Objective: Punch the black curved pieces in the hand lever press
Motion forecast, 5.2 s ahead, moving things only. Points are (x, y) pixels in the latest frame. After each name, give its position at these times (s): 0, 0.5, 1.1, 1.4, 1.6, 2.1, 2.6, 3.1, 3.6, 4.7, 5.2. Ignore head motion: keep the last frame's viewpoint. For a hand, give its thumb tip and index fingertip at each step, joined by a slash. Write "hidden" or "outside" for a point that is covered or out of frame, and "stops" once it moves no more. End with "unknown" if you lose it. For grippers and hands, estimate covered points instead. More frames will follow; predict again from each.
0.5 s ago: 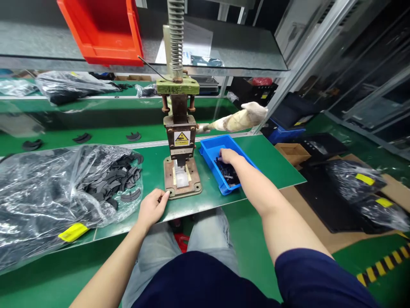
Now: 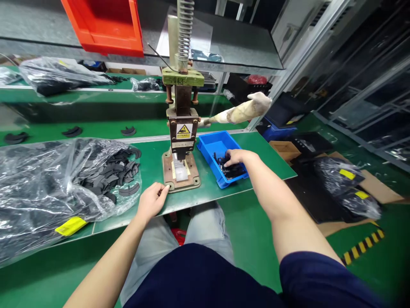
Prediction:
cloth-wrapped press lever: (238, 114) (238, 114) (238, 114) (238, 114) (238, 114) (238, 114) (238, 114) (241, 112) (217, 151) stops
narrow black plastic strip: hidden hidden (209, 177) (183, 193) (182, 194) (185, 187) (178, 163) (180, 163) (178, 164) (179, 163) hidden
black curved piece: hidden hidden hidden hidden hidden hidden hidden hidden hidden (136, 174) (171, 158)
left hand: (168, 187)/(164, 195) (168, 187)/(164, 195) (176, 182)/(174, 175) (185, 193)/(187, 184) (183, 196)/(184, 191) (177, 190)/(177, 186) (173, 165)/(174, 165) (174, 167)/(177, 166) (174, 167)/(178, 166) (140, 179)/(132, 180) (176, 160)/(168, 161)
right hand: (224, 160)/(226, 156) (225, 164)/(227, 160) (211, 172)/(209, 173) (191, 186)/(189, 187) (189, 187)/(188, 190) (194, 184)/(193, 183) (219, 171)/(213, 164) (268, 135)/(252, 96) (216, 180)/(220, 185) (214, 182)/(216, 186) (215, 184)/(216, 187)

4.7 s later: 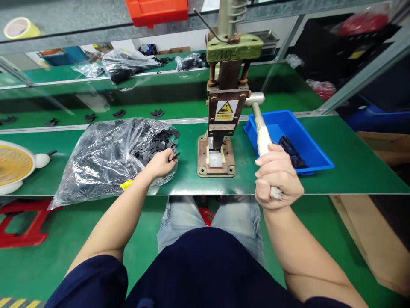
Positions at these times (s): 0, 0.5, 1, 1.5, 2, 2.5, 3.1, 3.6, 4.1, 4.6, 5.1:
cloth-wrapped press lever: (264, 141) (265, 142) (266, 142) (265, 140) (263, 139) (263, 141) (261, 141) (260, 140) (333, 71) stops
narrow black plastic strip: (215, 150) hidden hidden hidden hidden hidden hidden hidden (206, 154) (206, 178) (209, 177)
black curved piece: (174, 156) (207, 144) (210, 151) (214, 152) (213, 151) (213, 151) (213, 151) (213, 151) (204, 155) (208, 175) (207, 173)
black curved piece: hidden hidden hidden hidden (169, 146) (194, 151) (205, 147) (206, 149) (194, 154) (196, 174) (196, 172)
left hand: (177, 160)/(170, 160) (212, 147)/(204, 147) (215, 149)/(207, 149) (213, 154)/(212, 152) (172, 152)/(169, 144) (197, 143)/(192, 146) (210, 148)/(203, 152) (212, 148)/(205, 152) (201, 154)/(192, 161) (206, 171)/(196, 176) (207, 169)/(196, 173)
right hand: (258, 179)/(260, 185) (258, 182)/(258, 186) (260, 182)/(257, 185) (258, 179)/(259, 184) (258, 178)/(260, 183) (259, 179)/(260, 183) (258, 179)/(261, 183) (262, 178)/(261, 181) (236, 153)/(241, 143) (205, 176)/(208, 173) (209, 176)/(207, 172)

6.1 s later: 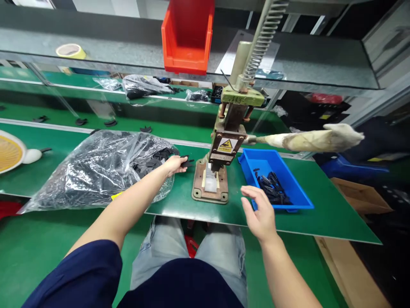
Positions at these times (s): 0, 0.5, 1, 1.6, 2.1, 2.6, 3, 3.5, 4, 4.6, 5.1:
cloth-wrapped press lever: (304, 141) (304, 141) (304, 141) (304, 141) (304, 141) (304, 141) (299, 148) (254, 176) stops
black curved piece: (186, 162) (182, 136) stops
black curved piece: (184, 163) (182, 137) stops
narrow black plastic strip: hidden hidden hidden (286, 202) (260, 233) (224, 207) (208, 176) (210, 177) (213, 176) (213, 176) hidden
black curved piece: hidden hidden hidden hidden hidden hidden hidden hidden (171, 164) (188, 166) (211, 171)
left hand: (189, 156)/(186, 158) (190, 149)/(188, 151) (187, 185)/(185, 194) (190, 190)/(187, 196) (232, 226)/(232, 215) (209, 201)/(209, 198) (203, 176)/(207, 176) (205, 177)/(209, 176) (166, 168)/(172, 161) (183, 166)/(184, 164) (207, 172)/(202, 170)
right hand: (243, 200)/(242, 190) (268, 187)/(270, 180) (257, 189)/(260, 185) (271, 188)/(262, 183) (242, 213)/(231, 209) (232, 198)/(223, 195) (403, 150)/(310, 126) (247, 210)/(252, 218) (247, 208)/(250, 215) stops

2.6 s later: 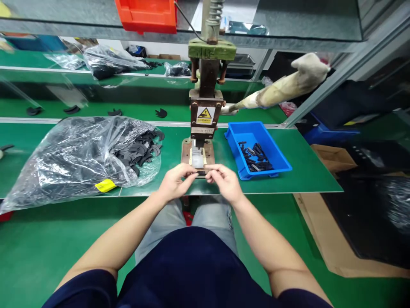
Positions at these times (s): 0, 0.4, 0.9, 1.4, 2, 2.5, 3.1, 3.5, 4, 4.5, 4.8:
cloth-wrapped press lever: (275, 92) (267, 90) (235, 142) stops
narrow black plastic strip: (201, 172) (191, 150) (193, 150) (196, 149) (196, 149) hidden hidden hidden hidden hidden hidden
black curved piece: hidden hidden hidden (155, 144) (170, 143) (193, 146) (193, 150) stops
left hand: (196, 175)/(196, 172) (190, 153)/(194, 153) (193, 153)/(197, 153) (153, 151)/(158, 143) (168, 145)/(170, 144) (194, 148)/(188, 148) (200, 151)/(194, 151) (199, 151)/(196, 150) (195, 141)/(191, 149) (145, 144)/(148, 139) (139, 147)/(143, 142)
right hand: (216, 167)/(209, 167) (369, 60)/(281, 64) (228, 175)/(233, 181) (229, 173)/(232, 179) stops

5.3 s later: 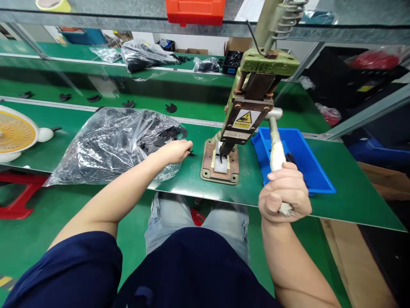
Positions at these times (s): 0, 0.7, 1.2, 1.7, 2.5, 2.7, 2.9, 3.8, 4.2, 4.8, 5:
cloth-wrapped press lever: (277, 156) (278, 156) (278, 156) (278, 156) (277, 156) (282, 152) (360, 110) (371, 104) stops
narrow black plastic strip: hidden hidden hidden hidden hidden hidden (218, 157) (213, 195) (215, 194) (202, 156) (206, 136)
black curved piece: (221, 156) (221, 156) (221, 156) (221, 156) (221, 156) (221, 156) (217, 155) (208, 189) (209, 187) (199, 155) (204, 138)
black curved piece: (191, 152) (206, 150) (217, 152) (219, 150) (216, 151) (214, 154) (209, 155) (189, 194) (200, 201) (196, 157) (201, 139)
left hand: (189, 152)/(190, 150) (209, 153)/(203, 152) (219, 153)/(212, 153) (219, 154)/(211, 153) (220, 154)/(214, 155) (218, 154)/(215, 156) (216, 152)/(212, 155) (219, 176)/(208, 180) (216, 176)/(202, 183) (204, 154)/(199, 157) (204, 131)/(199, 134)
right hand: (269, 192)/(270, 197) (271, 193)/(271, 197) (270, 193)/(271, 197) (270, 195)/(269, 197) (273, 194)/(270, 197) (287, 188)/(284, 191) (353, 145)/outside (216, 184)/(216, 182) (216, 187)/(215, 186) (241, 186)/(239, 177) (268, 190)/(265, 182)

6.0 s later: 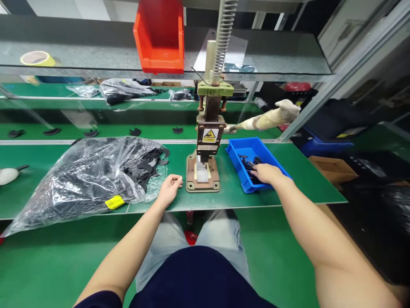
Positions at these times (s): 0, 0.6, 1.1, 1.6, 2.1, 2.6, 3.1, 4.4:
cloth-wrapped press lever: (264, 121) (264, 121) (264, 121) (264, 121) (265, 121) (239, 156) stops
narrow black plastic strip: hidden (214, 192) (211, 197) (198, 182) (201, 166) stops
black curved piece: hidden hidden hidden hidden hidden hidden (161, 160) (187, 166)
left hand: (184, 177)/(181, 179) (210, 199)/(212, 190) (206, 204)/(209, 199) (201, 186)/(197, 181) (198, 168)/(199, 168) (199, 169)/(200, 169) (163, 162)/(163, 157) (189, 166)/(183, 166)
right hand: (248, 171)/(253, 170) (217, 196)/(213, 182) (214, 200)/(213, 195) (218, 188)/(217, 187) (284, 139)/(277, 105) (233, 187)/(239, 188) (234, 187)/(238, 192) (234, 188)/(237, 193)

